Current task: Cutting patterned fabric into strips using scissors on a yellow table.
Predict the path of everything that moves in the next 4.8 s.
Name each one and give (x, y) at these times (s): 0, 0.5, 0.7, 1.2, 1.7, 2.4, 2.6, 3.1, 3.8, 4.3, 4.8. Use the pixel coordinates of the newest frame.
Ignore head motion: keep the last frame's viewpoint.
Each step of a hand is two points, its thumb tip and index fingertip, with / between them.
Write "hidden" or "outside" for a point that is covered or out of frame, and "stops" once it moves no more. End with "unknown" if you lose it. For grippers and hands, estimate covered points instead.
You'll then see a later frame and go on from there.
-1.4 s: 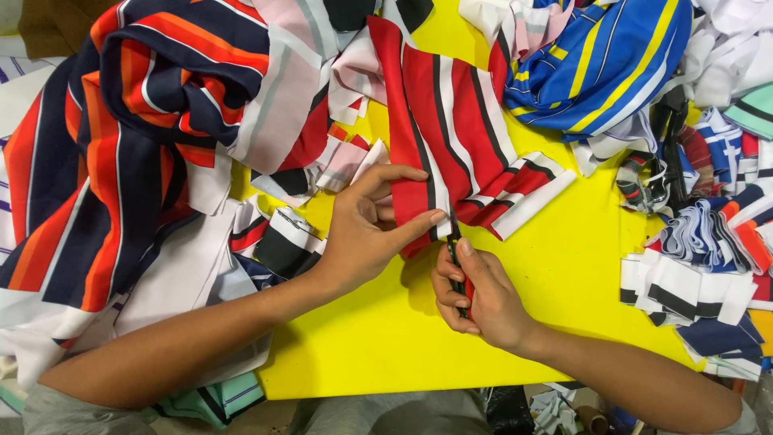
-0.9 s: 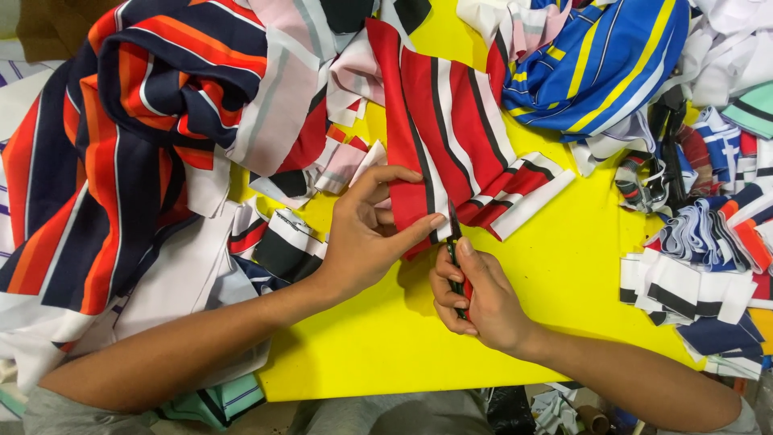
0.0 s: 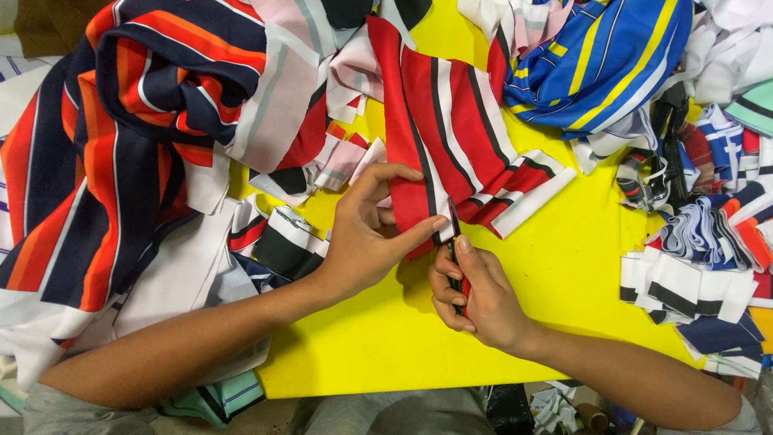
left hand: (439, 216)/(416, 168) (439, 215)/(417, 161) (437, 217)/(419, 162) (436, 217)/(418, 161) (446, 225)/(436, 155) (430, 207)/(406, 158) (422, 203)/(395, 158) (431, 209)/(398, 153) (438, 213)/(399, 154) (438, 211)/(403, 155) (440, 213)/(404, 157)
right hand: (466, 234)/(453, 280) (462, 238)/(449, 281) (457, 246)/(443, 283) (453, 247)/(442, 283) (461, 242)/(447, 277) (451, 242)/(444, 284) stops

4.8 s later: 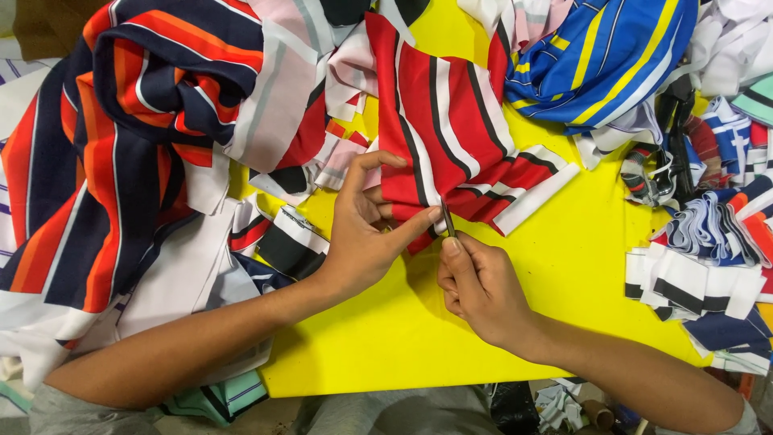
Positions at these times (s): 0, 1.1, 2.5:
left hand: (441, 209)/(404, 154) (439, 212)/(414, 168) (435, 213)/(423, 183)
right hand: (451, 238)/(443, 280) (454, 237)/(446, 281) (447, 248)/(458, 284)

